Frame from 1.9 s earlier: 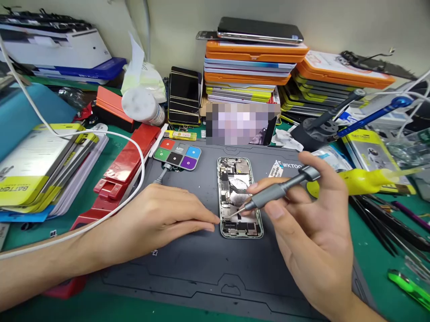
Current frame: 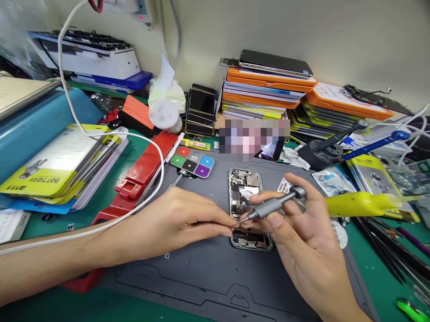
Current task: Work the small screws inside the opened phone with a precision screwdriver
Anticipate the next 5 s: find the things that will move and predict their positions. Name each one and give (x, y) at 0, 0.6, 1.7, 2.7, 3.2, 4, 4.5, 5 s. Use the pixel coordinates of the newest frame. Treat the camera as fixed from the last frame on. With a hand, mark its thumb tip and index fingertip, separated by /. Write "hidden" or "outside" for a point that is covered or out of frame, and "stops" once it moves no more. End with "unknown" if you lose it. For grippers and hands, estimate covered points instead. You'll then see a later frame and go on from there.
gray precision screwdriver: (270, 207) (268, 208) (270, 205) (286, 169) (277, 171) (266, 168) (267, 170) (268, 171)
left hand: (228, 233)/(239, 231) (229, 233)/(240, 237) (228, 241)/(225, 242) (217, 240)/(243, 239) (215, 240)/(237, 241) (221, 238)/(240, 237) (223, 238)/(242, 236) (220, 241)/(240, 236)
right hand: (274, 205)/(285, 175) (273, 208)/(284, 176) (280, 204)/(284, 173) (271, 181)/(298, 147) (268, 182)/(289, 148) (268, 175)/(276, 142) (274, 176)/(276, 144) (274, 177)/(281, 146)

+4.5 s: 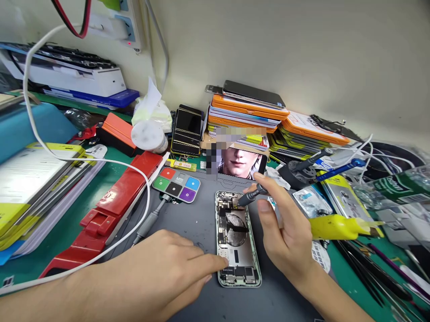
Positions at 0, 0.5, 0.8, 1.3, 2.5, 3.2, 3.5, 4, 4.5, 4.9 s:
gray precision screwdriver: (250, 197) (251, 198) (252, 196) (226, 218) (243, 217) (242, 216) stops
left hand: (207, 275)/(228, 270) (204, 279)/(226, 270) (204, 281)/(225, 267) (214, 295)/(203, 294) (206, 239)/(221, 239) (205, 237)/(215, 244) (207, 237)/(218, 245) (208, 238)/(219, 243) (207, 239)/(222, 244) (207, 240)/(225, 239)
right hand: (257, 201)/(256, 173) (257, 202)/(261, 174) (248, 204)/(264, 174) (229, 223)/(234, 210) (250, 214)/(252, 189) (248, 213)/(249, 189) (249, 211)/(249, 187) stops

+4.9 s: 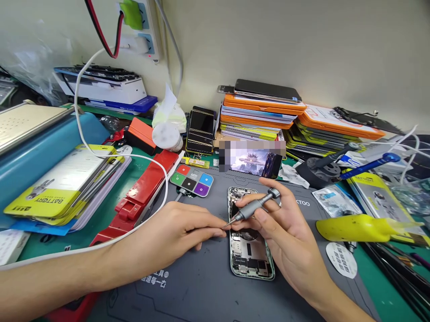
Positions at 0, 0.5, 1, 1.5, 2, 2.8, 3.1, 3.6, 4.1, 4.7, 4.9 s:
gray precision screwdriver: (252, 207) (253, 208) (252, 209) (252, 210) (251, 209) (250, 209) (250, 210) (251, 210) (284, 187) (269, 181) (266, 182)
left hand: (220, 230)/(237, 231) (219, 231)/(242, 230) (220, 234)/(236, 238) (220, 236)/(237, 241) (219, 239)/(237, 241) (220, 238)/(235, 243) (218, 240)/(236, 244) (220, 242)/(239, 244) (219, 241)/(232, 246) (219, 244)/(226, 256) (218, 244)/(225, 256)
right hand: (259, 203)/(259, 180) (259, 205)/(261, 182) (259, 206)/(259, 183) (257, 205)/(258, 183) (256, 203)/(255, 182) (255, 203)/(254, 182) (255, 204)/(254, 182) (256, 204)/(254, 181) (283, 186)/(295, 162) (262, 187)/(276, 159) (262, 188)/(272, 160)

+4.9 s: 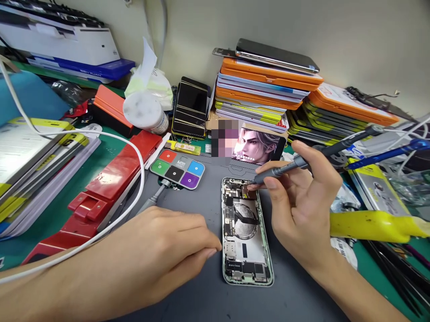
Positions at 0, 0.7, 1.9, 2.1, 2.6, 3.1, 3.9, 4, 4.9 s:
gray precision screwdriver: (275, 172) (265, 173) (273, 171) (387, 144) (262, 208) (259, 216) (255, 211) stops
left hand: (209, 248)/(218, 261) (209, 248)/(216, 264) (202, 243)/(178, 261) (205, 234)/(183, 255) (215, 242)/(220, 258) (211, 238)/(221, 249) (215, 242)/(235, 240) (214, 242)/(236, 239) (209, 241)/(230, 243)
right hand: (267, 179)/(291, 141) (271, 182)/(275, 144) (275, 179)/(289, 138) (360, 150)/(423, 104) (267, 201)/(277, 163) (260, 218)/(286, 170) (253, 205)/(271, 175) (252, 206)/(271, 175) (254, 205)/(267, 176)

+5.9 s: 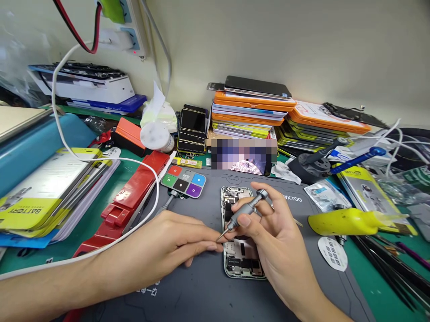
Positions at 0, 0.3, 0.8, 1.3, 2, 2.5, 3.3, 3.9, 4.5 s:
gray precision screwdriver: (243, 213) (243, 214) (241, 215) (242, 214) (291, 182) (271, 187) (262, 191) (266, 194) (269, 193)
left hand: (214, 246)/(228, 252) (215, 246)/(227, 255) (214, 244)/(228, 251) (213, 247)/(229, 256) (214, 247)/(220, 263) (214, 254)/(220, 268) (215, 255)/(222, 270) (216, 257)/(222, 270) (218, 258)/(223, 270)
right hand: (239, 209)/(252, 187) (239, 208)/(251, 186) (238, 208)/(250, 185) (237, 210)/(248, 185) (276, 186)/(305, 155) (260, 194)/(275, 163) (269, 199)/(272, 169) (270, 200)/(268, 173) (268, 199)/(266, 169)

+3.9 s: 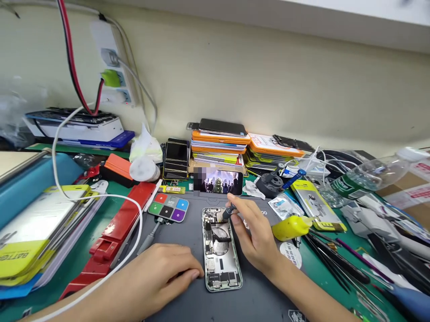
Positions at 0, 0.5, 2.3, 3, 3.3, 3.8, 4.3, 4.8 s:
gray precision screwdriver: (229, 211) (231, 210) hidden (245, 211) (243, 212) (243, 219) hidden hidden
left hand: (196, 272)/(202, 284) (197, 273)/(203, 284) (199, 287)/(216, 281) (201, 302)/(199, 293) (201, 309)/(207, 289) outside/(209, 292) (194, 314)/(211, 303) (193, 305)/(211, 310)

